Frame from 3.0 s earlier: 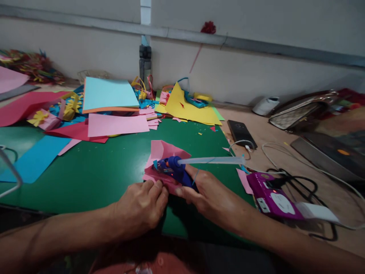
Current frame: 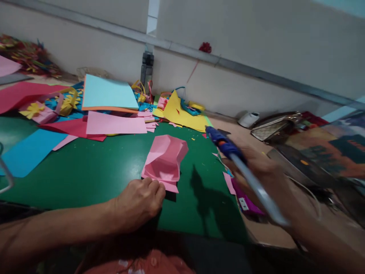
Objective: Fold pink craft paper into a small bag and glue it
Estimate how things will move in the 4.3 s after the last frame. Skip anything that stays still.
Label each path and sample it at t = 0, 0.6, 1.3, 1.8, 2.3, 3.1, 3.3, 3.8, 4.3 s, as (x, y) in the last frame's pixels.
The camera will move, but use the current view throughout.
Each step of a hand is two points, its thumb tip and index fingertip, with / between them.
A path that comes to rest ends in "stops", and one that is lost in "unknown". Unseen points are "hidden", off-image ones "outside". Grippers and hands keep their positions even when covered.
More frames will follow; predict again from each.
folded pink paper bag: (165, 161) (168, 158) (163, 154) (162, 151) (164, 144) (167, 149) stops
left hand: (153, 194)/(159, 192) (151, 180)/(156, 185) (140, 172)/(154, 166) (153, 187)/(160, 174) (156, 180)/(159, 169) (142, 151)/(151, 153) (144, 152)/(150, 154) (147, 151)/(150, 154) (147, 150)/(149, 154)

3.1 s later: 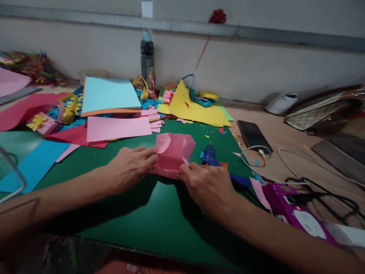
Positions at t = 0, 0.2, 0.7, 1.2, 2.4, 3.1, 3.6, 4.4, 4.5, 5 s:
left hand: (144, 159)/(154, 159) (145, 160)/(153, 161) (148, 159)/(154, 161) (149, 158)/(152, 161) (170, 203)/(167, 175) (180, 210)/(164, 181) (187, 215)/(173, 178) (187, 209)/(171, 174) (188, 207)/(177, 169) (186, 202)/(178, 173)
right hand: (185, 171)/(187, 176) (181, 167)/(179, 164) (171, 173)/(168, 165) (174, 174)/(171, 174) (163, 185)/(159, 176) (173, 186)/(171, 178) (174, 183)/(172, 178) (175, 178)/(172, 172) (175, 181)/(170, 171) (174, 180)/(169, 174)

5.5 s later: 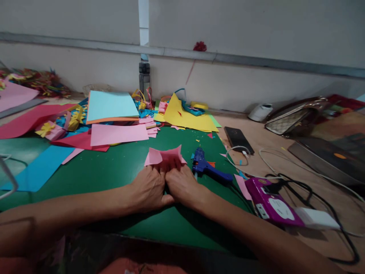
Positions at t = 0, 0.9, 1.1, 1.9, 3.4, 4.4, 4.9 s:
folded pink paper bag: (165, 158) (164, 160) (164, 159) (165, 158) (171, 152) (155, 182) (159, 179)
left hand: (179, 195)/(165, 174) (180, 200)/(163, 179) (178, 200)/(164, 176) (173, 201)/(162, 179) (159, 159)/(161, 152) (155, 161)/(147, 164) (156, 163)/(150, 170)
right hand: (169, 181)/(167, 178) (169, 186)/(169, 179) (170, 185)/(168, 178) (168, 184)/(166, 182) (182, 151)/(181, 154) (168, 171)/(170, 173) (173, 168)/(166, 167)

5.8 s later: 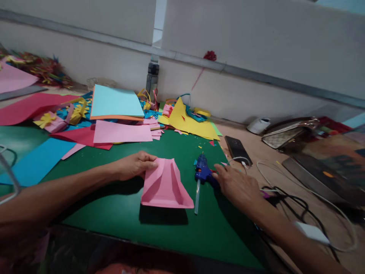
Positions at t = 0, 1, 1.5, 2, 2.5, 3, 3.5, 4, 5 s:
folded pink paper bag: (165, 185) (166, 189) (166, 190) (164, 193) (163, 193) (163, 193) (162, 197) stops
blue hot glue gun: (205, 170) (204, 182) (203, 194) (200, 188) (200, 187) (199, 185) (224, 183) (194, 161) (193, 160)
left hand: (164, 165)/(162, 172) (162, 165)/(154, 175) (162, 166)/(157, 175) (163, 166)/(158, 173) (164, 166)/(156, 173) (162, 169)/(157, 173) (161, 171)/(155, 168) (165, 169)/(160, 168) (169, 169)/(154, 177)

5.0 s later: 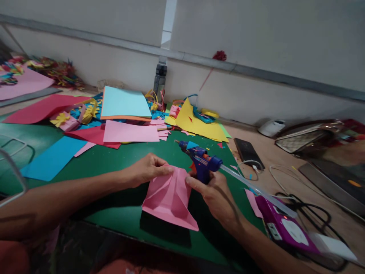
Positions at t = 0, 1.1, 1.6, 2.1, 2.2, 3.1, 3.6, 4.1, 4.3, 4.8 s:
folded pink paper bag: (170, 198) (172, 183) (172, 189) (172, 189) (172, 189) (174, 194) (176, 193) (179, 201) (178, 200) (176, 198)
blue hot glue gun: (202, 161) (225, 162) (207, 192) (205, 191) (206, 192) (240, 149) (215, 158) (216, 161) stops
left hand: (177, 170)/(162, 177) (172, 171)/(173, 171) (176, 171)/(179, 173) (176, 170)/(179, 174) (175, 169)/(180, 173) (177, 176)/(178, 176) (178, 174)/(176, 175) (181, 180)/(183, 175) (181, 179)/(183, 175) (184, 179)/(182, 181)
right hand: (186, 174)/(190, 173) (204, 176)/(205, 171) (197, 204)/(194, 177) (195, 203)/(191, 182) (196, 206)/(191, 183) (227, 158)/(235, 135) (227, 165)/(218, 150) (186, 188)/(183, 180) (184, 188)/(188, 186) (179, 184)/(184, 186)

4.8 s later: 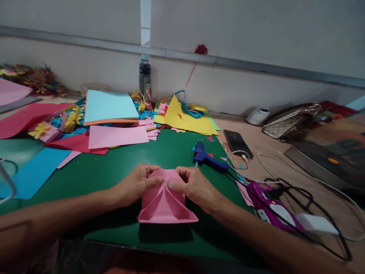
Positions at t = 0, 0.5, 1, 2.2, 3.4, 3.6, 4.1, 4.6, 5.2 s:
folded pink paper bag: (165, 198) (164, 198) (163, 200) (165, 197) (168, 169) (165, 170) (170, 169) stops
left hand: (171, 177)/(171, 180) (171, 182)/(163, 180) (169, 184)/(159, 184) (169, 184)/(161, 189) (160, 170)/(153, 179) (160, 166)/(155, 179) (159, 176)/(155, 189) (160, 177)/(158, 191) (158, 180)/(166, 186)
right hand: (168, 183)/(173, 184) (166, 182)/(173, 185) (163, 182)/(171, 184) (167, 183)/(176, 188) (181, 164)/(178, 161) (169, 186)/(170, 188) (171, 187)/(170, 190) (166, 192)/(165, 192) (171, 187)/(162, 187)

